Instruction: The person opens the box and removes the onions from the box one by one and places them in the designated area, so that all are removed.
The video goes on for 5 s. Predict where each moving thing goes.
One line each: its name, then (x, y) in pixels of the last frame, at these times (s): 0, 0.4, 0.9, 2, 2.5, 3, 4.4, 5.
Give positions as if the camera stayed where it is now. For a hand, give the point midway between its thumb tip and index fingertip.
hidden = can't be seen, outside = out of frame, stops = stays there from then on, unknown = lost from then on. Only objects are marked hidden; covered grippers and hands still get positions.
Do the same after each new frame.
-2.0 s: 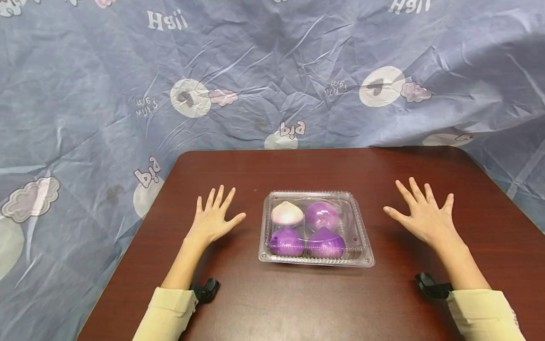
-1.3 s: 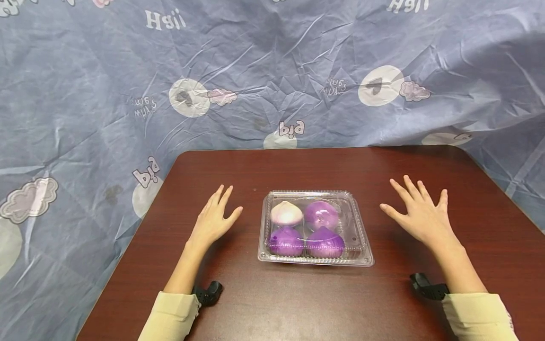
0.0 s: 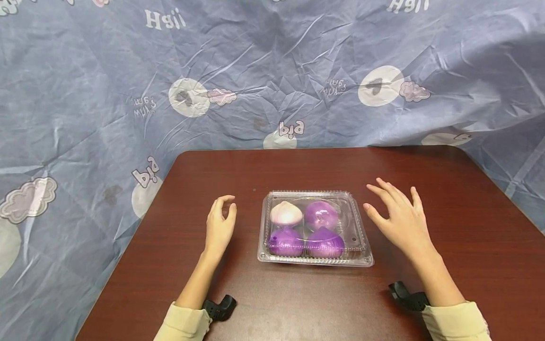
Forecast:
deep purple onion: (325, 243) (325, 243) (325, 243) (325, 243) (325, 243) (325, 243) (325, 232) (325, 232)
left hand: (241, 202) (249, 205) (257, 208) (269, 212) (270, 213) (271, 213) (269, 216) (272, 223)
right hand: (372, 196) (358, 201) (339, 206) (287, 235) (276, 241) (273, 247) (274, 239) (273, 240)

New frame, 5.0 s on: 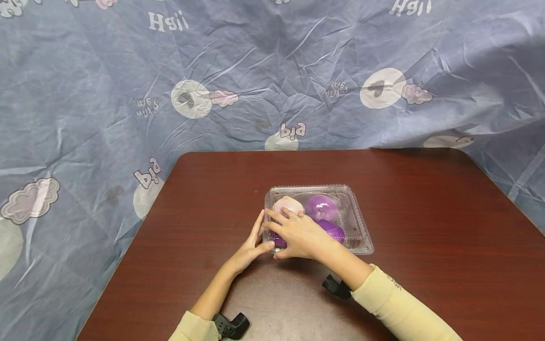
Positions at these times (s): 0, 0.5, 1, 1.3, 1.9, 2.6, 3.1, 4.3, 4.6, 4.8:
right hand: (275, 242) (276, 242) (276, 242) (276, 243) (278, 242) (275, 246) (274, 245) (274, 241) (276, 229) (276, 225)

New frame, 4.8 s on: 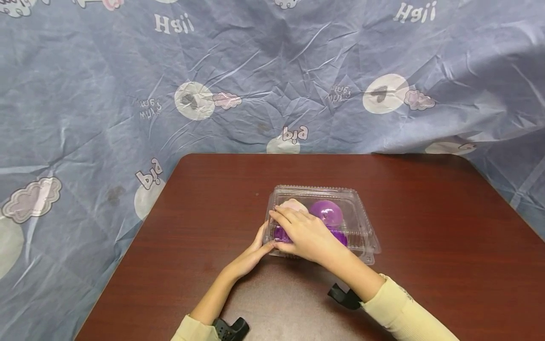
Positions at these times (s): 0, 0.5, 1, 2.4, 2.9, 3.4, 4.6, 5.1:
clear plastic clamshell box: (320, 224) (320, 223) (321, 222) (319, 215) (318, 209) (318, 208) (316, 211) (317, 212)
right hand: (278, 228) (292, 222) (313, 219) (372, 176) (364, 176) (362, 178) (355, 186) (355, 186)

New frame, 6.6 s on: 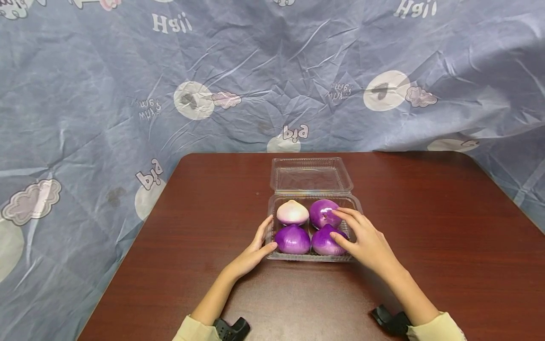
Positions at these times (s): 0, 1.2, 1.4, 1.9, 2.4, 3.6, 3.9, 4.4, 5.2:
deep purple onion: (330, 242) (334, 240) (341, 234) (364, 214) (375, 203) (381, 211) stops
right hand: (338, 224) (333, 235) (343, 228) (367, 209) (376, 198) (379, 210) (378, 208) (378, 200) (335, 206)

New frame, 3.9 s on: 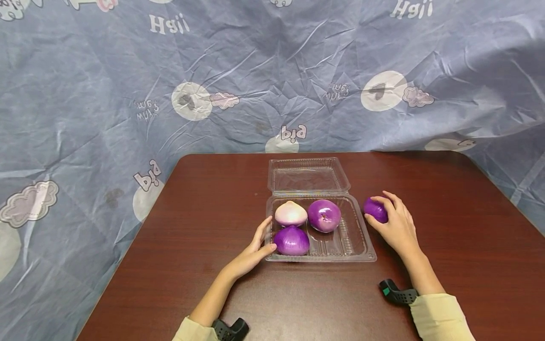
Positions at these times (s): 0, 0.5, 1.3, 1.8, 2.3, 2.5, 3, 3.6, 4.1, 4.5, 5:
purple onion with pale patch: (324, 216) (324, 216) (324, 216) (324, 216) (325, 217) (324, 218) (328, 219) (346, 214) (371, 200) (390, 193) (412, 196)
right hand: (376, 208) (376, 199) (333, 205) (322, 214) (322, 218) (322, 218) (327, 219) (346, 213) (371, 197) (393, 188) (419, 189)

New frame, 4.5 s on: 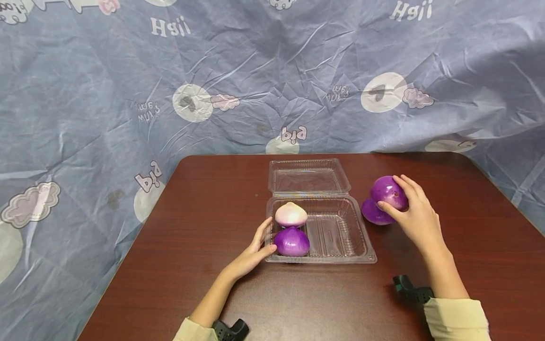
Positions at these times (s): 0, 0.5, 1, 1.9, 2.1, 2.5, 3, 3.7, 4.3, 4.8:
purple onion with pale patch: (390, 194) (412, 197) (413, 209) stops
right hand: (393, 189) (419, 190) (420, 201) (422, 199) (418, 195) (407, 190) (380, 194) (336, 216) (298, 234) (290, 238)

